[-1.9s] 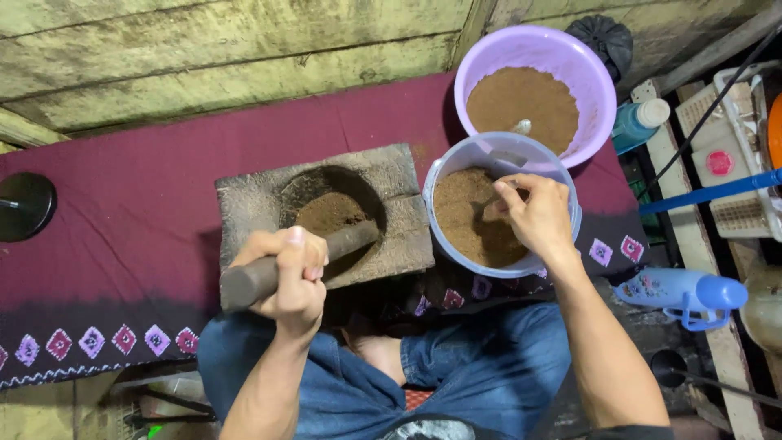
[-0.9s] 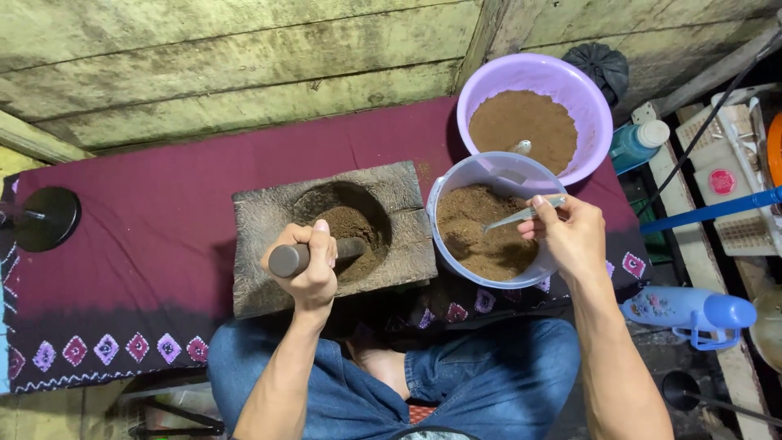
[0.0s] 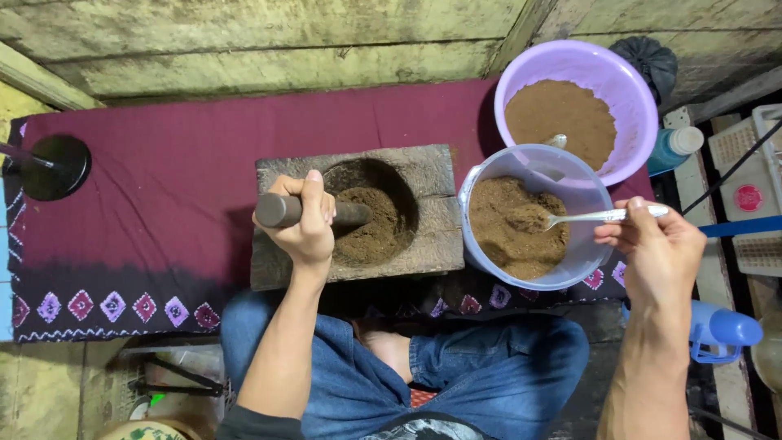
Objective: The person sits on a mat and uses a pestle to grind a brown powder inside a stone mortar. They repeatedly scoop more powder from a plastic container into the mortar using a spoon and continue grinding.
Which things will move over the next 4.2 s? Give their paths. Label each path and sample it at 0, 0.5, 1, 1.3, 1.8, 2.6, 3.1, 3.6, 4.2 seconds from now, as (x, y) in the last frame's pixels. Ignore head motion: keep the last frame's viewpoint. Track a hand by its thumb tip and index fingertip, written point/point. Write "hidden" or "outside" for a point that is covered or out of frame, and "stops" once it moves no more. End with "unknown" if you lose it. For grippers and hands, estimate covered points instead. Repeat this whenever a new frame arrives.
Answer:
dark cylindrical pestle: (318, 213) (309, 227) (277, 230) (267, 253) (319, 223) (292, 249) (313, 222) (325, 230) (329, 234)
metal spoon: (584, 218) (470, 193) (434, 201) (433, 201) (422, 201) (431, 198) (564, 208) (530, 210) (528, 222)
left hand: (311, 174)/(313, 208) (313, 197)/(313, 230) (272, 197)/(280, 237) (259, 238)/(263, 284) (331, 190)/(326, 228) (288, 236)/(294, 276) (302, 196)/(306, 226) (322, 201)/(323, 240) (329, 200)/(334, 241)
right hand: (631, 197)/(617, 207) (512, 168)/(499, 174) (465, 183)/(455, 190) (462, 184)/(452, 190) (447, 185)/(441, 188) (467, 195)/(455, 192) (604, 208)/(597, 209) (541, 191)/(536, 195) (552, 208)/(540, 208)

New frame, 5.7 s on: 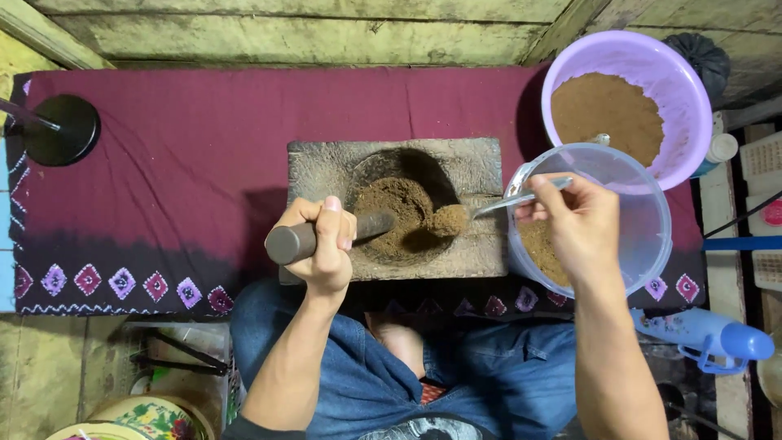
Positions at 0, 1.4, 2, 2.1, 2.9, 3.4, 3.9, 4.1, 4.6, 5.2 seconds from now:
dark cylindrical pestle: (332, 233) (344, 243) (352, 226) (360, 222) (382, 235) (400, 282) (410, 238) (410, 251) (386, 245) (357, 257)
metal spoon: (501, 203) (502, 189) (609, 212) (627, 201) (575, 228) (593, 221) (616, 216) (623, 216) (557, 200) (490, 200)
left hand: (334, 197)/(338, 241) (338, 213)/(345, 255) (353, 191)/(349, 225) (370, 197)/(361, 227) (392, 197)/(386, 247) (409, 258)/(405, 312) (443, 209)/(423, 255) (447, 220)/(423, 264) (424, 217)/(402, 263) (399, 227)/(379, 272)
right hand: (537, 178)/(529, 181) (543, 174)/(530, 177) (678, 223)/(661, 224) (663, 215)/(651, 213) (609, 212)/(593, 211) (650, 206)/(635, 207) (677, 200)/(659, 208) (684, 199)/(668, 206) (621, 175)/(605, 181) (533, 178)/(523, 182)

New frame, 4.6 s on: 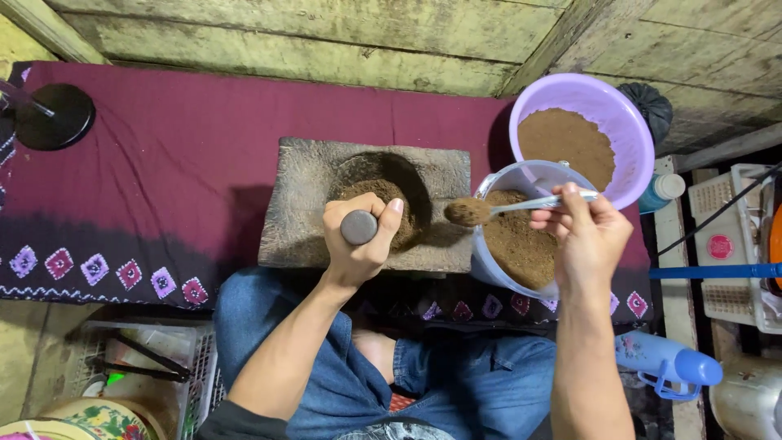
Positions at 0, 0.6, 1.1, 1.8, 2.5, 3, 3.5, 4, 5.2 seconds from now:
dark cylindrical pestle: (364, 224) (337, 234) (329, 235) (371, 210) (380, 233) (387, 214) (375, 213) (348, 199) (341, 174)
metal spoon: (518, 205) (460, 203) (455, 204) (476, 196) (546, 209) (535, 219) (561, 222) (567, 226) (526, 202)
left hand: (399, 201)/(377, 241) (377, 210)/(356, 249) (365, 206)/(346, 250) (404, 188)/(388, 223) (402, 190)/(397, 243) (404, 180)/(402, 217) (390, 172)/(387, 215) (363, 166)/(361, 211) (367, 135)/(359, 187)
right hand: (570, 185)/(558, 191) (497, 184)/(489, 188) (487, 185)/(481, 189) (517, 204)/(512, 204) (556, 196)/(550, 195) (562, 208)/(547, 208) (608, 210)/(592, 212) (614, 215)/(601, 224) (577, 186)/(562, 190)

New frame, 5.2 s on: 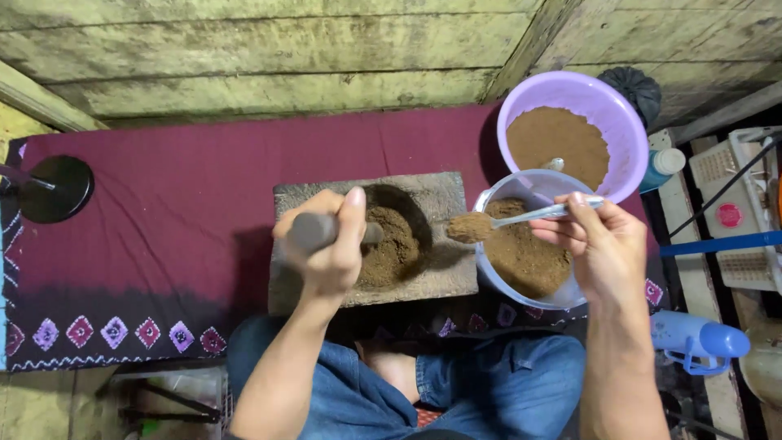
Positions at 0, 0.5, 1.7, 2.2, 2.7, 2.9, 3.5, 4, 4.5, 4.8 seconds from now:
dark cylindrical pestle: (335, 232) (342, 235) (323, 247) (321, 258) (354, 248) (352, 256) (372, 265) (394, 248) (393, 257) (391, 269)
metal spoon: (523, 218) (452, 227) (445, 226) (445, 227) (443, 219) (443, 225) (586, 251) (544, 248) (548, 249) (552, 250)
left hand: (354, 190)/(354, 240) (356, 193)/(352, 234) (325, 210)/(331, 249) (326, 219)/(337, 264) (369, 214)/(363, 254) (363, 223)/(362, 261) (391, 223)/(391, 271) (421, 217)/(413, 252) (413, 225)/(407, 263) (405, 235)/(402, 276)
right hand: (571, 197)/(557, 202) (481, 204)/(470, 208) (470, 203)/(464, 208) (475, 215)/(466, 215) (469, 229)/(463, 223) (469, 241)/(465, 238) (599, 229)/(596, 227) (551, 241)/(548, 245) (574, 238)/(567, 238) (592, 240)/(585, 237)

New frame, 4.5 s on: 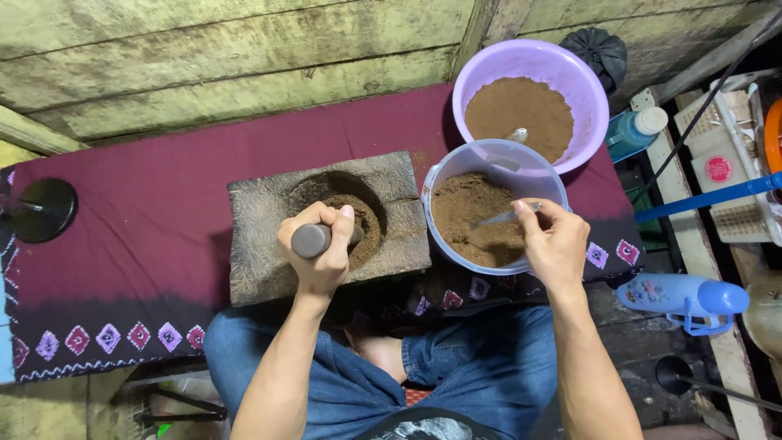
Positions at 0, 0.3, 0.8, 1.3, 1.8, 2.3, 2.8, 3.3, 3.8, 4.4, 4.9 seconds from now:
dark cylindrical pestle: (328, 237) (323, 248) (319, 226) (307, 235) (296, 239) (263, 268) (281, 246) (274, 238) (287, 199) (293, 239) (302, 241)
metal spoon: (499, 219) (502, 219) (525, 211) (532, 205) (419, 200) (396, 215) (382, 215) (374, 222) (409, 208) (506, 209) (486, 222)
left hand: (345, 205)/(342, 241) (334, 214)/(335, 253) (341, 190)/(322, 234) (329, 205)/(315, 241) (319, 203)/(310, 244) (245, 247)/(252, 284) (283, 213)/(292, 245) (276, 200)/(284, 240) (300, 160)/(304, 194) (296, 219)/(300, 246) (305, 208)/(314, 247)
right hand: (521, 205)/(515, 205) (539, 205)/(532, 202) (568, 195)/(564, 199) (580, 191)/(574, 193) (454, 182)/(449, 182) (419, 200)/(415, 199) (399, 211)/(395, 210) (391, 238)/(388, 236) (448, 215)/(446, 212) (534, 199)/(524, 204) (498, 198)/(486, 201)

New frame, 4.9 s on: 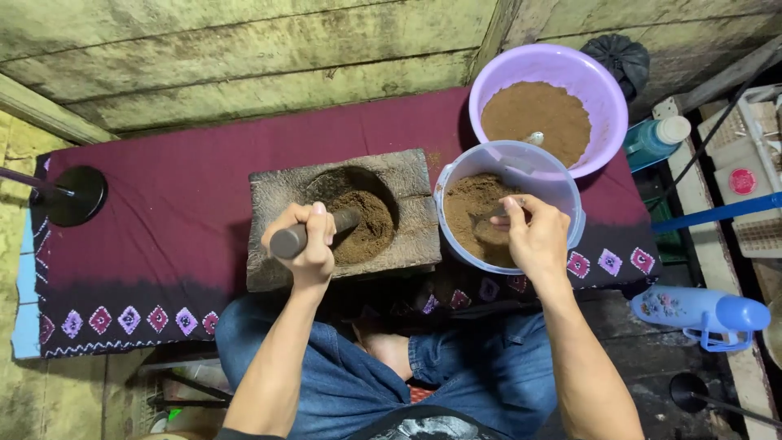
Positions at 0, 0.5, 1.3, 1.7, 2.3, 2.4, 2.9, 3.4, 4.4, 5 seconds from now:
dark cylindrical pestle: (315, 231) (307, 220) (307, 209) (297, 233) (259, 260) (247, 270) (307, 247) (286, 254) (285, 259) (257, 240)
metal spoon: (496, 222) (507, 210) (529, 193) (447, 190) (406, 201) (401, 203) (386, 202) (368, 246) (364, 215) (361, 250)
left hand: (320, 199)/(326, 237) (312, 174)/(321, 226) (315, 173)/(312, 206) (292, 202)/(304, 234) (254, 223)/(270, 266) (238, 238)/(256, 282) (308, 217)/(313, 255) (285, 220)/(297, 260) (291, 229)/(293, 269) (268, 201)/(275, 239)
right hand: (509, 199)/(497, 202) (541, 194)/(525, 195) (578, 175)/(567, 183) (485, 164)/(476, 170) (434, 174)/(425, 182) (421, 179)/(415, 187) (401, 198)/(395, 196) (372, 247)/(369, 242) (382, 229)/(372, 223) (375, 247)/(365, 240)

